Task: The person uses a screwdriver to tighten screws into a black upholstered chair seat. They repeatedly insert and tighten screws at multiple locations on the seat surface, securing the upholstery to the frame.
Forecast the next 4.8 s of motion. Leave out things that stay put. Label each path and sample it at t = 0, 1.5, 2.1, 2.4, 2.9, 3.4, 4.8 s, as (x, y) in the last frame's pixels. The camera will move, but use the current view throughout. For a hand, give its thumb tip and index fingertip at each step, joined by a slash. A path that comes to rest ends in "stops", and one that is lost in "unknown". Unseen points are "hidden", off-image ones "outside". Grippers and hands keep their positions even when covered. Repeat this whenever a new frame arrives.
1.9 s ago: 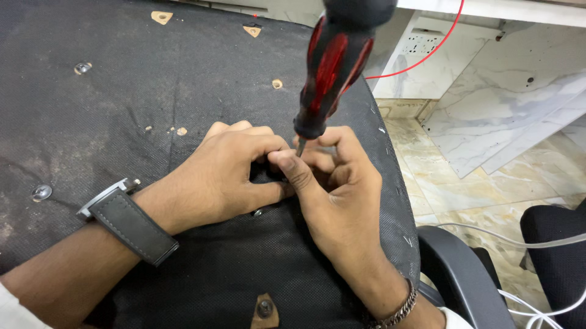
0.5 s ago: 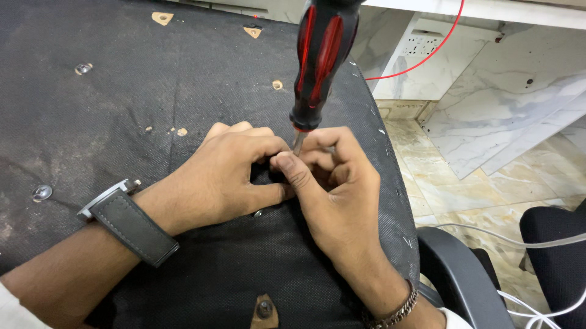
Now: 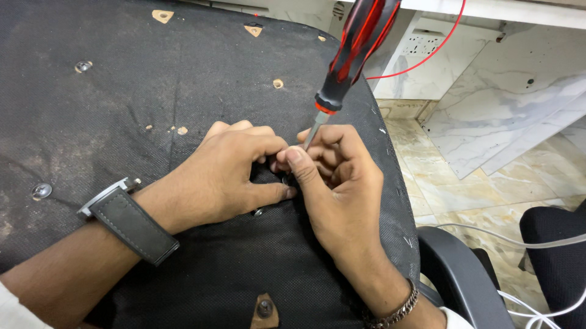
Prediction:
red and black screwdriver: (348, 66) (394, 88) (416, 99) (416, 96) (337, 111) (324, 131) (358, 78)
long silver screw: (258, 212) (258, 212) (258, 212) (258, 212) (258, 212) (258, 212) (216, 185)
left hand: (289, 196)/(279, 172) (291, 186)/(275, 166) (298, 182)/(274, 172) (300, 181)/(280, 170) (214, 165)/(228, 163) (245, 264)/(246, 224) (220, 209)/(218, 196)
right hand: (296, 152)/(304, 140) (310, 143)/(309, 139) (327, 138)/(322, 136) (331, 137)/(326, 136) (282, 186)/(281, 183) (263, 221)/(264, 208) (301, 127)/(303, 127)

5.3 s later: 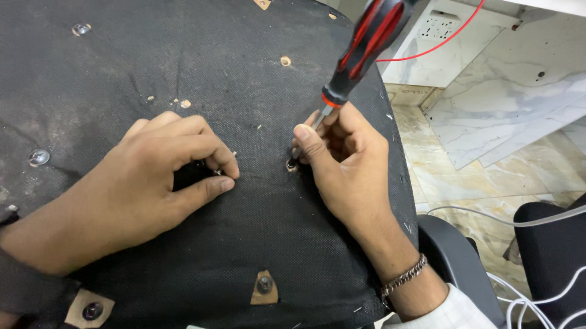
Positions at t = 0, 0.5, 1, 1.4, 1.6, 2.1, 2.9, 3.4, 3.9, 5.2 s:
red and black screwdriver: (355, 62) (388, 114) (345, 78) (414, 128) (390, 118) (342, 76) (352, 73) (327, 81) (373, 109) (458, 232)
long silver screw: (225, 164) (217, 169) (210, 148) (242, 96) stops
left hand: (230, 190)/(228, 181) (227, 191)/(227, 180) (224, 162)/(222, 154) (219, 177)/(223, 167) (222, 176)/(227, 169) (224, 184)/(229, 157) (230, 185)/(229, 147) (239, 177)/(230, 153) (263, 277)/(263, 229) (253, 262)/(268, 206)
right hand: (300, 128)/(307, 130) (293, 152)/(304, 154) (287, 148)/(301, 148) (306, 124)/(315, 128) (298, 94)/(296, 146) (272, 93)/(285, 125) (308, 62)/(290, 94) (273, 99)/(284, 129) (313, 120)/(311, 172) (371, 186)/(346, 230)

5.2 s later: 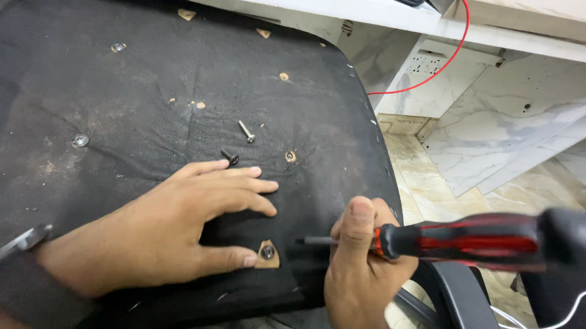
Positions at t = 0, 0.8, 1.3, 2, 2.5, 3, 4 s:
red and black screwdriver: (440, 242) (342, 122) (342, 122) (353, 147) (323, 134) (314, 130) (304, 136)
left hand: (254, 266)/(270, 216) (267, 240)/(265, 205) (272, 243)/(269, 228) (268, 231)/(268, 216) (275, 240)/(270, 224) (275, 237)/(294, 201) (283, 238)/(266, 216)
right hand: (362, 199)/(341, 239) (275, 159)/(285, 177) (298, 162)/(291, 187) (295, 189)/(287, 192) (285, 188)/(278, 183) (272, 193)/(277, 186) (272, 203)/(289, 211)

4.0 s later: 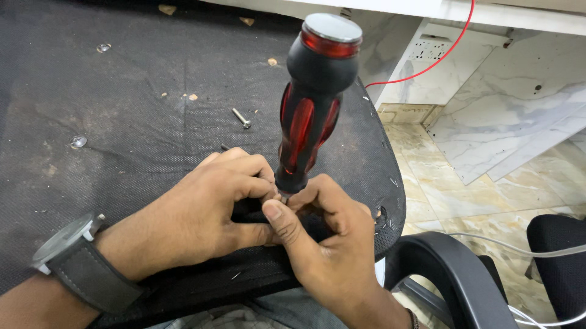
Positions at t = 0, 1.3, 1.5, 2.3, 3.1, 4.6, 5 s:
red and black screwdriver: (303, 133) (296, 136) (314, 132) (311, 118) (304, 118) (318, 121) (301, 116)
left hand: (286, 242)/(267, 218) (287, 233)/(250, 213) (281, 231)/(263, 210) (281, 257)/(265, 215) (280, 255)/(247, 216) (284, 255)/(261, 215) (274, 249)/(251, 217)
right hand: (272, 206)/(291, 214) (275, 209)/(265, 207) (273, 211)/(278, 196) (281, 209)/(293, 202) (281, 208)/(291, 214) (282, 209)/(290, 209) (279, 214)/(272, 207)

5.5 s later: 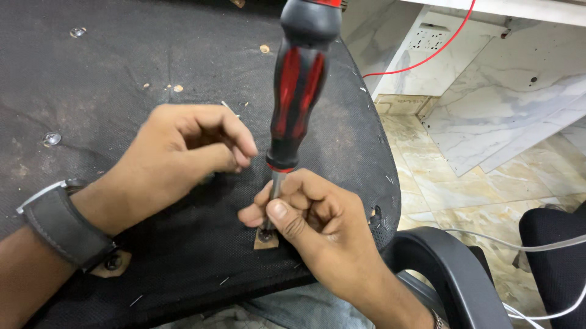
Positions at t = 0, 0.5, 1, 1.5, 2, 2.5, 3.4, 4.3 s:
red and black screwdriver: (293, 110) (349, 123) (419, 141) (400, 165) (388, 146) (369, 154) (335, 128) (309, 109)
left hand: (232, 158)/(246, 154) (241, 157)/(253, 154) (257, 241)/(270, 198) (251, 251)/(263, 217) (264, 244)/(260, 226) (265, 243)/(262, 222) (276, 243)/(261, 208) (275, 247)/(263, 205)
right hand: (275, 208)/(267, 206) (277, 194)/(280, 185) (309, 178)/(331, 153) (311, 181)/(309, 182) (314, 180)/(309, 183) (273, 217)/(274, 188) (285, 207)/(276, 200) (281, 204)/(290, 195)

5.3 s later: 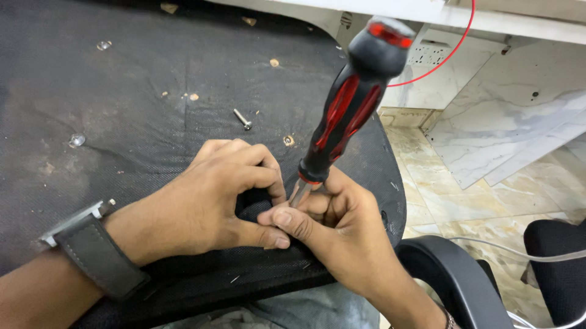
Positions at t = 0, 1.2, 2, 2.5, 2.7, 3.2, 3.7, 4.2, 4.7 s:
red and black screwdriver: (337, 123) (338, 123) (356, 120) (349, 123) (357, 126) (339, 116) (344, 123) (325, 116) (323, 113)
right hand: (282, 213)/(283, 183) (289, 211)/(291, 196) (298, 198)/(297, 198) (288, 206)/(296, 197) (295, 205)/(292, 200) (293, 204)/(297, 202) (288, 208)/(294, 204) (288, 212)/(283, 197) (293, 209)/(293, 217)

